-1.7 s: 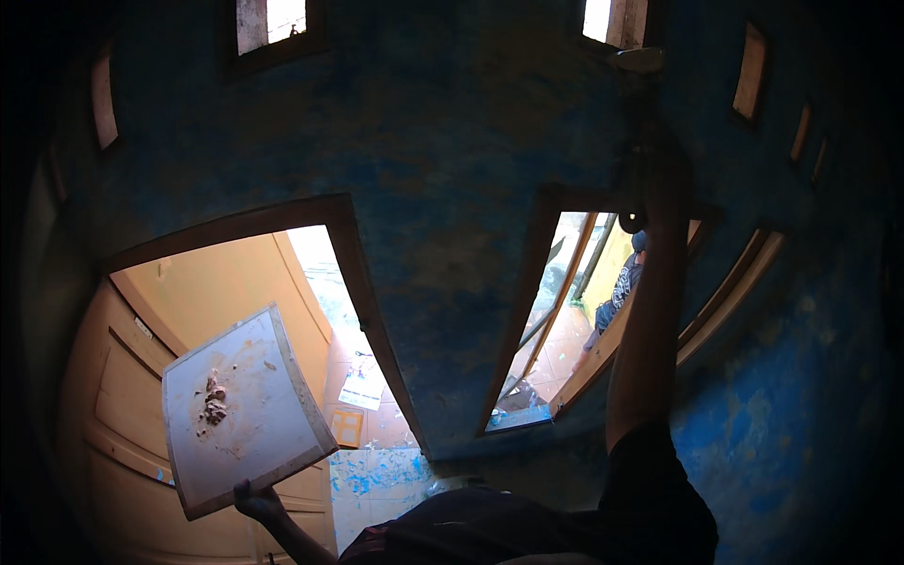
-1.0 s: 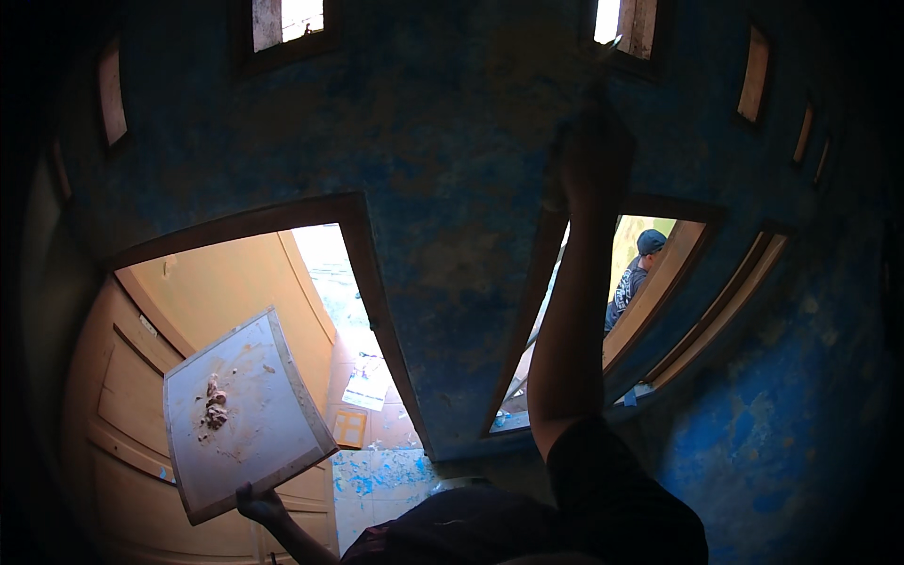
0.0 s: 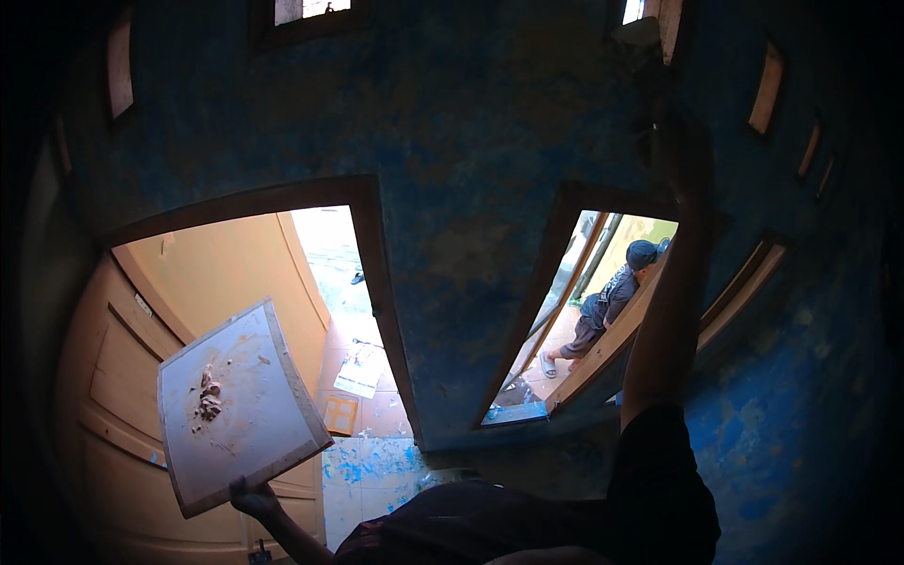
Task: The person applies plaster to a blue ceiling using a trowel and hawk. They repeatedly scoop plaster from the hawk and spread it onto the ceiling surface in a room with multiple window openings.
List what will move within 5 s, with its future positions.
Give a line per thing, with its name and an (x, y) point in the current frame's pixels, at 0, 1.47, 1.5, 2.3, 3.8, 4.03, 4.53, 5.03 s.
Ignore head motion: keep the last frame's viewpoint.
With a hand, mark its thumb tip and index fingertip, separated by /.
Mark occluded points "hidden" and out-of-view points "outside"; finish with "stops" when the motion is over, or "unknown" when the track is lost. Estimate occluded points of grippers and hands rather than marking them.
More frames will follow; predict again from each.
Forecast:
white square plaster board: (237, 405) (246, 420) (246, 421) (245, 424) (276, 472) (273, 474) (272, 476) (268, 466)
metal putty knife: (646, 82) (362, 369) (349, 372) (388, 403) (380, 443) (379, 447) (381, 448) (367, 463)
left hand: (237, 478)/(228, 459) (228, 494)/(219, 471) (226, 495)/(218, 471) (217, 497)/(212, 478) (206, 505)/(207, 485) (205, 505)/(206, 484) (205, 502)/(207, 484) (210, 505)/(211, 504)
right hand: (655, 125)/(659, 115) (378, 392)/(366, 367) (372, 394)/(358, 371) (415, 409)/(393, 388) (408, 419)/(372, 419) (406, 420)/(370, 422) (405, 423)/(372, 424) (400, 446)/(369, 444)

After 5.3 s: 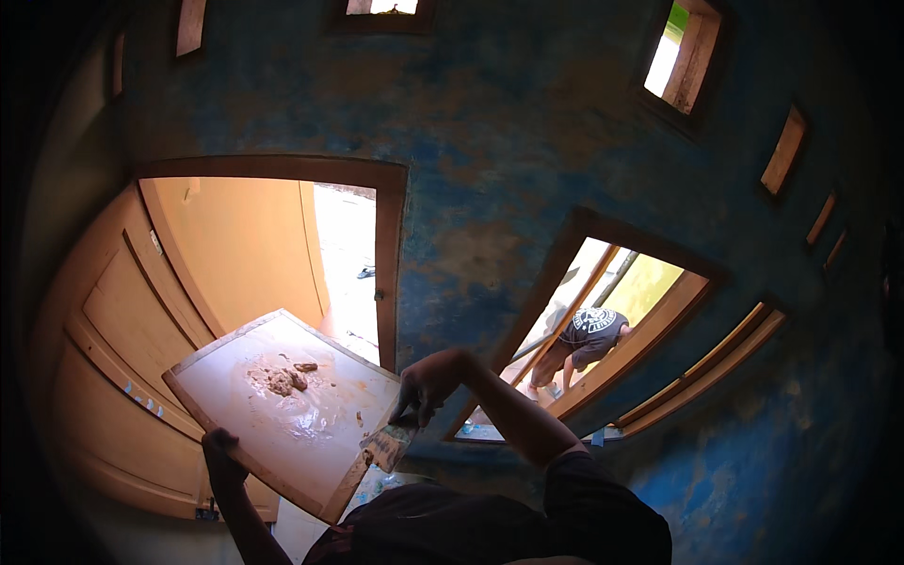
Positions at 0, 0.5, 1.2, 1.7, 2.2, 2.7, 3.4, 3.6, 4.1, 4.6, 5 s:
white square plaster board: (290, 405) (287, 390) (295, 390) stops
metal putty knife: (397, 431) (479, 379) (628, 373) (651, 388) (663, 357) (681, 258) (697, 279) (694, 278) (686, 274) (678, 269) (675, 252)
left hand: (227, 432)/(231, 428) (234, 440)/(238, 425) (259, 458)/(255, 433) (269, 455)/(261, 428) (267, 454)/(259, 426) (273, 453)/(261, 429) (270, 452)/(259, 427) (269, 452)/(260, 428) (274, 454)/(263, 430) stops
right hand: (427, 424)/(399, 420) (487, 403)/(480, 379) (625, 399)/(627, 374) (649, 408)/(637, 397) (650, 381)/(664, 362) (680, 289)/(687, 281) (700, 303)/(703, 284) (694, 301)/(695, 280) (686, 296)/(689, 278) (678, 289)/(681, 274) (681, 281)/(684, 270)

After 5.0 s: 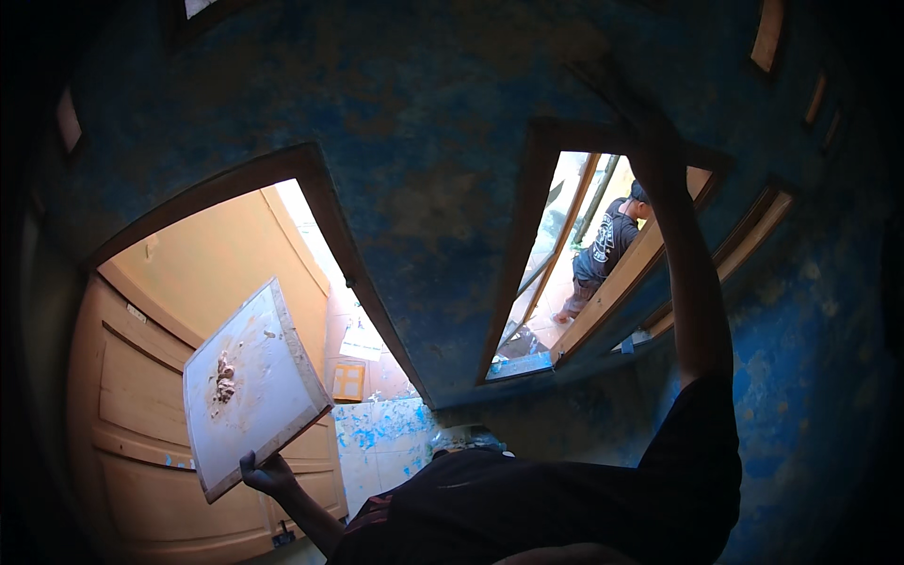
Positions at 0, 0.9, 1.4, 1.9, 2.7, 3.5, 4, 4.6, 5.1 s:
white square plaster board: (250, 390) (252, 390) (247, 391) (252, 389) (251, 388) (251, 391) (241, 388) (276, 407) (254, 397)
metal putty knife: (614, 92) (612, 115) (510, 87) (604, 108) (603, 93) (642, 174) (662, 340) (689, 377) (739, 166)
left hand: (247, 452)/(238, 430) (246, 448)/(238, 428) (249, 451)/(241, 434) (253, 452)/(244, 432) (250, 451)/(239, 431) (253, 452)/(245, 433) (245, 447)/(247, 428) (274, 469)/(262, 434) (260, 448)/(245, 428)
right hand: (636, 126)/(636, 111) (589, 141)/(594, 129) (484, 101)/(499, 91) (599, 131)/(603, 107) (624, 144)/(619, 113) (645, 203)/(650, 189) (662, 353)/(662, 337) (684, 388)/(686, 372) (725, 181)/(730, 173)

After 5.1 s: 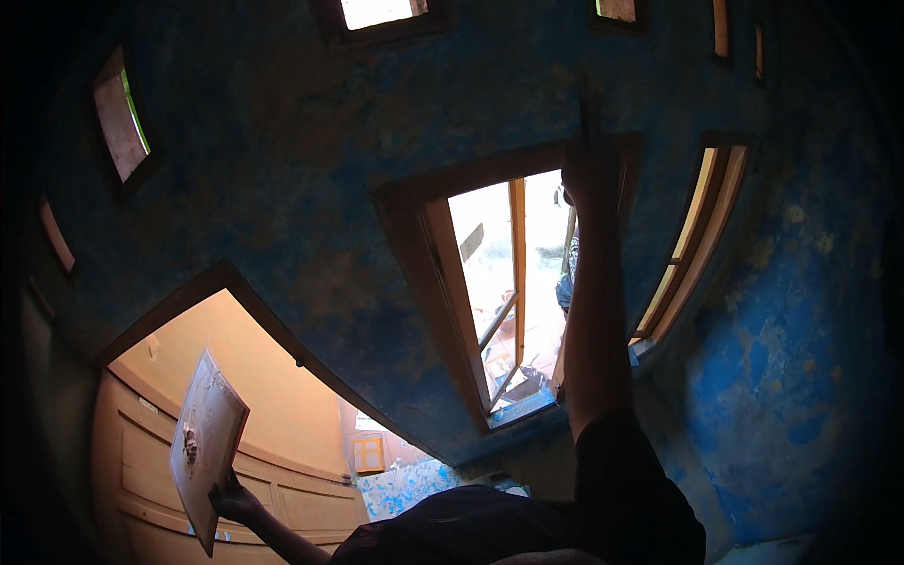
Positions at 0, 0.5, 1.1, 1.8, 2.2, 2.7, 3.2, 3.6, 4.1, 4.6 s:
metal putty knife: (588, 120) (558, 156) (598, 130) (567, 133) (589, 117) (539, 347) (526, 391) (534, 402) (484, 371) (387, 301)
left hand: (210, 484)/(204, 471) (210, 480)/(207, 469) (213, 483)/(208, 473) (216, 483)/(212, 471) (214, 480)/(216, 470) (212, 480)/(213, 468) (214, 487)/(210, 470) (209, 488)/(210, 473) (222, 485)/(223, 477) (223, 487)/(219, 476)
right hand: (576, 145)/(581, 134) (554, 161)/(552, 146) (586, 130)/(584, 125) (564, 154)/(574, 160) (584, 130)/(585, 124) (542, 372)/(541, 348) (533, 417)/(533, 389) (542, 430)/(542, 405) (497, 404)/(499, 375) (403, 348)/(397, 317)

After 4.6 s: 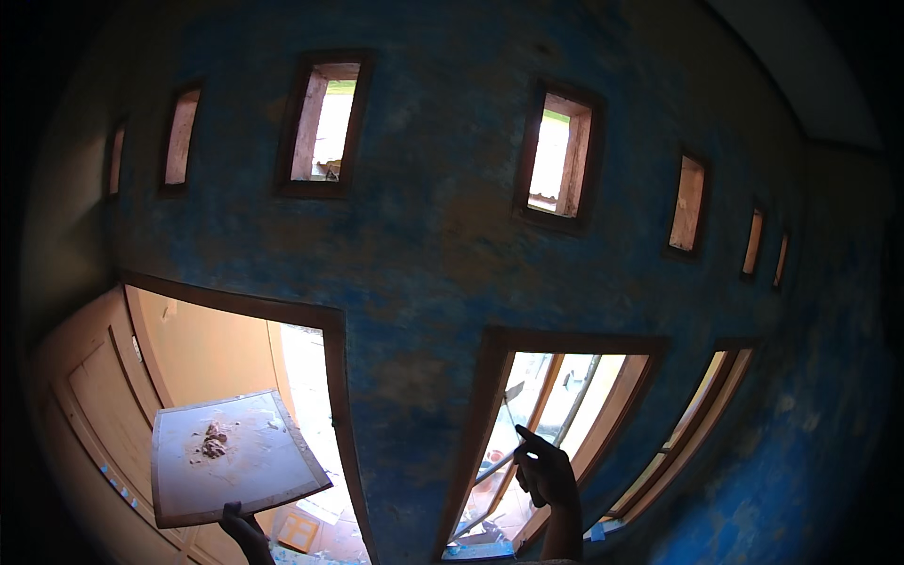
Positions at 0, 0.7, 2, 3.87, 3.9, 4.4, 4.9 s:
white square plaster board: (234, 456) (238, 468) (231, 464) (226, 467) (226, 467) (217, 477) (208, 473)
metal putty knife: (517, 428) (355, 469) (385, 459) (340, 454) (335, 453) (270, 421) (262, 411)
left hand: (231, 507)/(225, 493) (238, 516)/(229, 503) (223, 513)/(220, 505) (231, 524)/(218, 510) (231, 523)/(221, 512) (232, 527)/(228, 525) (220, 530)/(210, 514)
right hand: (520, 463)/(517, 441) (384, 489)/(376, 468) (399, 487)/(400, 461) (364, 468)/(353, 448) (358, 466)/(346, 446) (293, 428)/(282, 413) (282, 415)/(271, 401)

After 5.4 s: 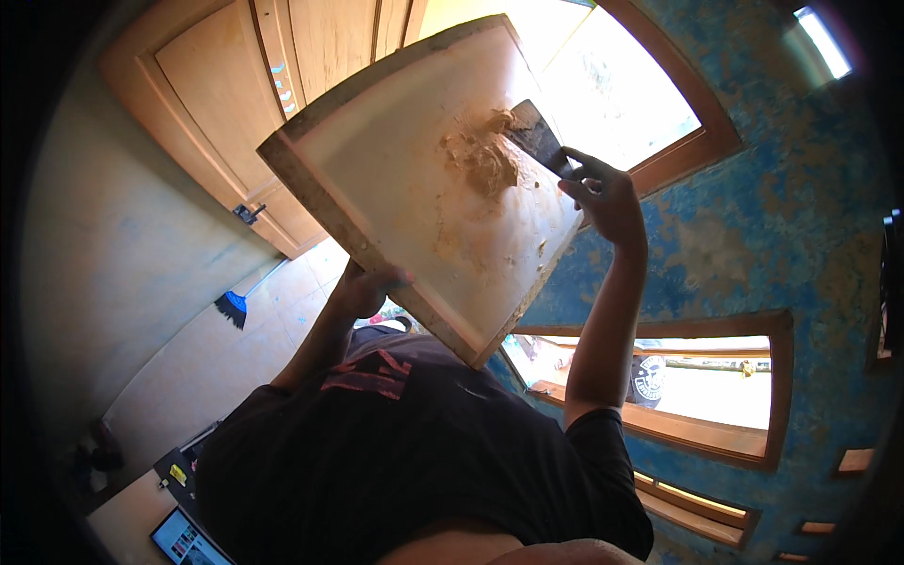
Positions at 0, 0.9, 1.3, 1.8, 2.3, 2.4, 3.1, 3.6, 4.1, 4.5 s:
white square plaster board: (438, 184) (436, 208) (445, 208) (440, 213) (438, 190) (437, 184) (474, 193) (482, 181) (479, 195) (485, 198)
metal putty knife: (548, 148) (552, 193) (541, 201) (536, 219) (475, 222) (472, 218) (630, 208) (783, 239) (600, 189) (590, 224)
left hand: (405, 280)/(404, 238) (405, 261)/(408, 225) (428, 261)/(428, 235) (446, 251)/(445, 222) (463, 243)/(467, 223) (461, 242)/(464, 223) (431, 224)/(431, 200) (410, 230)/(397, 190) (403, 228)/(397, 193) (415, 227)/(407, 189)
right hand: (570, 183)/(572, 153) (585, 221)/(578, 196) (565, 251)/(572, 209) (567, 268)/(566, 234) (519, 265)/(511, 235) (512, 261)/(502, 233) (628, 239)/(627, 210) (778, 302)/(757, 257) (624, 230)/(625, 201) (622, 255)/(617, 230)

